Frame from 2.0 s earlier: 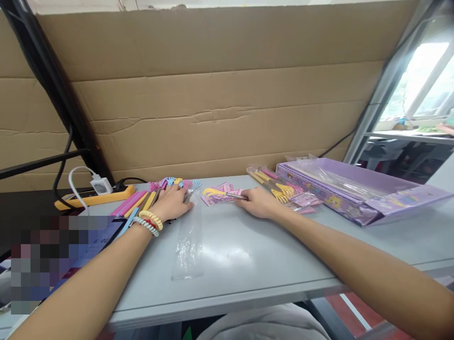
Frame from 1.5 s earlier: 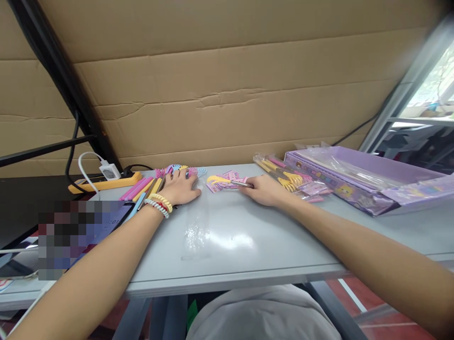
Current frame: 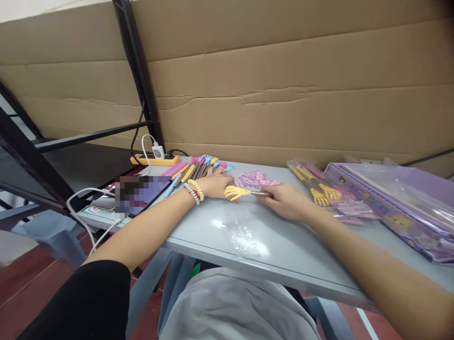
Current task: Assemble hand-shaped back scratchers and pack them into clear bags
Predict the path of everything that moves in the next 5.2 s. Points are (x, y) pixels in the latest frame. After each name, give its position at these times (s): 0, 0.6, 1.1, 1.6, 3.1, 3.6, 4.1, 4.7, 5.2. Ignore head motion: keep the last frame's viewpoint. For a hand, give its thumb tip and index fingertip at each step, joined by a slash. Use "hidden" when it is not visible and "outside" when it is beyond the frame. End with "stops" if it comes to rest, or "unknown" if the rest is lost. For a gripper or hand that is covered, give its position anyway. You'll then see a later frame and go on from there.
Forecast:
yellow hand-shaped back scratcher with metal shaft: (252, 193) (252, 195) (251, 192) (264, 171) (267, 173) (256, 187) (255, 184) (258, 182) (260, 180)
long clear plastic bag: (243, 227) (241, 195) (241, 168) (246, 172) (218, 147) (215, 150) (220, 146) (221, 143) (209, 142)
left hand: (238, 201)/(234, 184) (233, 177)/(232, 178) (236, 164)/(241, 155) (241, 180)/(242, 171) (227, 151)/(221, 165) (228, 160)/(223, 170) (232, 155)/(227, 166) (237, 163)/(230, 160) (235, 155)/(225, 159)
right hand: (259, 196)/(267, 203) (256, 198)/(251, 190) (257, 193)/(261, 203) (256, 184)/(268, 194) (272, 179)/(282, 191) (270, 186)/(276, 191) (264, 186)/(276, 194) (262, 186)/(275, 197) (264, 184)/(272, 196)

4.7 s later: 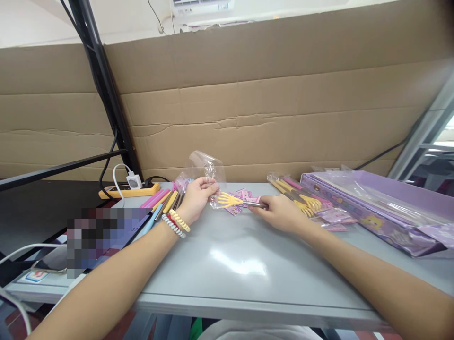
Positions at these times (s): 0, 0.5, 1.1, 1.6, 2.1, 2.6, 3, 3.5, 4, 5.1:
yellow hand-shaped back scratcher with metal shaft: (245, 202) (248, 199) (249, 197) (250, 195) (247, 194) (232, 195) (230, 192) (226, 201) (234, 185) (248, 185)
long clear plastic bag: (204, 170) (192, 172) (195, 174) (201, 175) (205, 179) (195, 176) (199, 180) (193, 169) (227, 178) (248, 169)
left hand: (222, 186)/(215, 183) (219, 179)/(209, 183) (225, 182)/(217, 190) (226, 182)/(228, 188) (238, 192)/(240, 197) (222, 177)/(225, 182) (229, 181)/(231, 190) (223, 180)/(221, 187) (249, 206)/(250, 213) (254, 214)/(249, 220)
right hand: (250, 206)/(265, 216) (252, 204)/(262, 215) (254, 201)/(261, 211) (255, 200)/(262, 210) (253, 203)/(261, 204) (248, 209)/(249, 208) (243, 212)/(244, 205) (251, 249)/(240, 223) (244, 219)/(245, 198) (239, 227)/(245, 187)

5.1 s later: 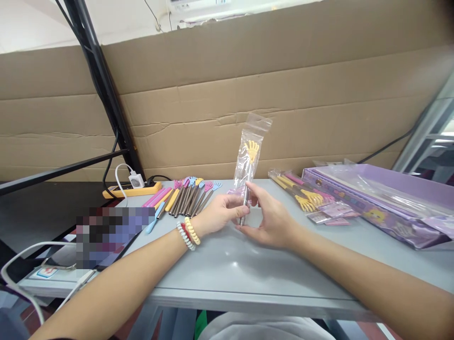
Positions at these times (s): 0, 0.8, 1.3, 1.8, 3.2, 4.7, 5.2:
yellow hand-shaped back scratcher with metal shaft: (248, 181) (238, 179) (243, 185) (215, 172) (219, 182) (264, 188) (257, 201)
long clear plastic bag: (248, 165) (232, 168) (243, 179) (214, 171) (202, 171) (185, 177) (220, 205)
left hand: (254, 210)/(249, 216) (246, 197)/(238, 193) (251, 218)/(250, 214) (230, 189)/(224, 187) (206, 167)/(211, 175) (197, 171)/(194, 175) (216, 183)/(212, 172)
right hand: (240, 223)/(245, 183) (246, 214)/(239, 201) (241, 222)/(237, 210) (250, 208)/(245, 196) (252, 204)/(254, 207) (262, 196)/(274, 199) (257, 204)/(272, 207)

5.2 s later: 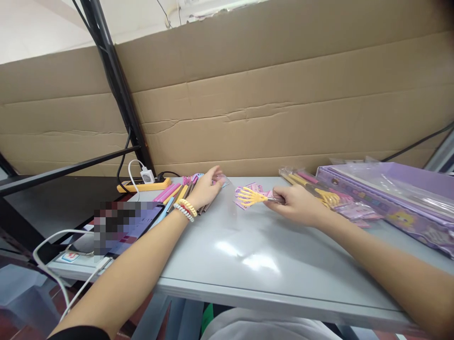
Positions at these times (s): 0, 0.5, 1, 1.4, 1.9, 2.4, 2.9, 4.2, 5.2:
yellow hand-shaped back scratcher with metal shaft: (267, 198) (268, 204) (267, 206) (265, 207) (265, 209) (264, 210) (265, 209) (286, 195) (292, 193)
long clear plastic bag: (231, 200) (254, 216) stops
left hand: (224, 180)/(221, 168) (180, 185)/(174, 184) (178, 189)/(173, 185) (177, 192)/(174, 187) (181, 194)/(177, 193) (193, 183)/(186, 189) (226, 210)/(218, 214) (242, 200)/(233, 207) (244, 208)/(242, 209)
right hand: (267, 202)/(284, 206) (266, 205)/(282, 209) (265, 207)/(282, 209) (265, 208)/(282, 210) (265, 210)/(282, 211) (266, 211)/(280, 211) (266, 211)/(279, 211) (279, 183)/(263, 195) (283, 176)/(264, 193)

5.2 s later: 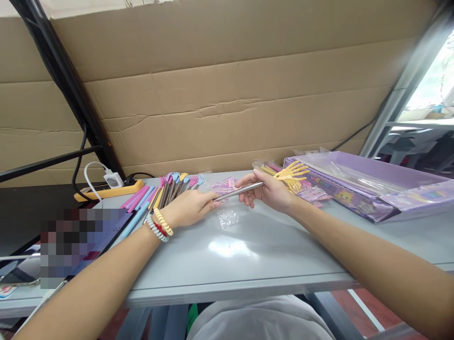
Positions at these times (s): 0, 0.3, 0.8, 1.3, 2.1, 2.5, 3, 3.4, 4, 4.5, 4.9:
yellow hand-shaped back scratcher with metal shaft: (261, 184) (248, 175) (233, 187) (229, 197) (225, 194) (227, 194) (226, 187) (256, 206) (237, 188) (231, 200) (231, 203)
long clear plastic bag: (225, 210) (225, 210) (225, 210) (225, 210) (225, 210) (225, 210) (225, 210) (225, 210) (225, 210) (212, 200) (210, 200)
yellow handle sleeve: hidden hidden hidden hidden (198, 194) (204, 194) (204, 192) (226, 201) (236, 204) (243, 206) (243, 209)
left hand: (218, 204)/(218, 205) (207, 189)/(204, 197) (201, 195)/(192, 198) (206, 200)/(200, 207) (193, 195)/(190, 199) (198, 195)/(195, 199) (207, 193)/(203, 204) (223, 204)/(225, 194) (226, 220)/(224, 207) (232, 221)/(224, 210) (233, 219)/(222, 211)
right hand: (251, 170)/(236, 187) (260, 159)/(255, 172) (244, 186)/(247, 186) (233, 197)/(235, 196) (233, 196)/(230, 198) (234, 194)/(231, 198) (261, 194)/(230, 177) (233, 209)/(220, 204) (238, 193)/(243, 202) (235, 214)/(248, 221) (237, 222)/(241, 220)

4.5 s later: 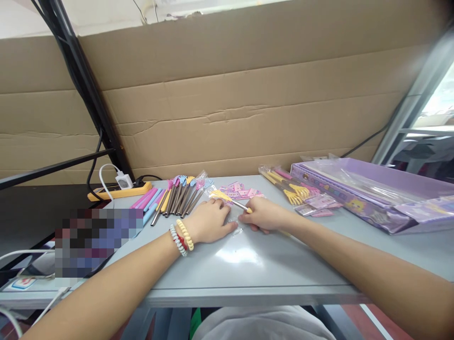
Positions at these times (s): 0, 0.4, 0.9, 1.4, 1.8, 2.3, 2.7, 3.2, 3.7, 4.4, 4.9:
yellow hand-shaped back scratcher with metal shaft: (238, 204) (237, 207) (239, 203) (242, 201) (271, 170) (260, 178) (246, 189) (242, 190) (244, 192) (243, 199) (240, 207)
long clear plastic bag: (220, 203) (218, 203) (219, 204) (220, 193) (232, 177) (224, 178) (208, 189) (209, 188) (205, 184) (200, 196) (208, 198)
yellow handle sleeve: (250, 211) (249, 213) (251, 208) (255, 203) (271, 204) (266, 211) (269, 221) (274, 224) hidden hidden hidden
left hand: (238, 225)/(230, 214) (239, 224)/(228, 215) (232, 206)/(230, 215) (226, 192)/(224, 202) (237, 206)/(233, 208) (222, 183)/(207, 157) (221, 182)/(225, 183) (231, 192)/(231, 201) (222, 190)/(224, 189) (230, 202)/(229, 206) (234, 210)/(230, 219)
right hand: (241, 219)/(255, 227) (243, 227)/(247, 225) (235, 219)/(239, 214) (245, 202)/(243, 203) (253, 175)/(258, 183) (244, 186)/(246, 195) (238, 202)/(246, 208) (237, 198)/(243, 209) (239, 195)/(256, 207) (238, 205)/(252, 212) (234, 212)/(235, 189)

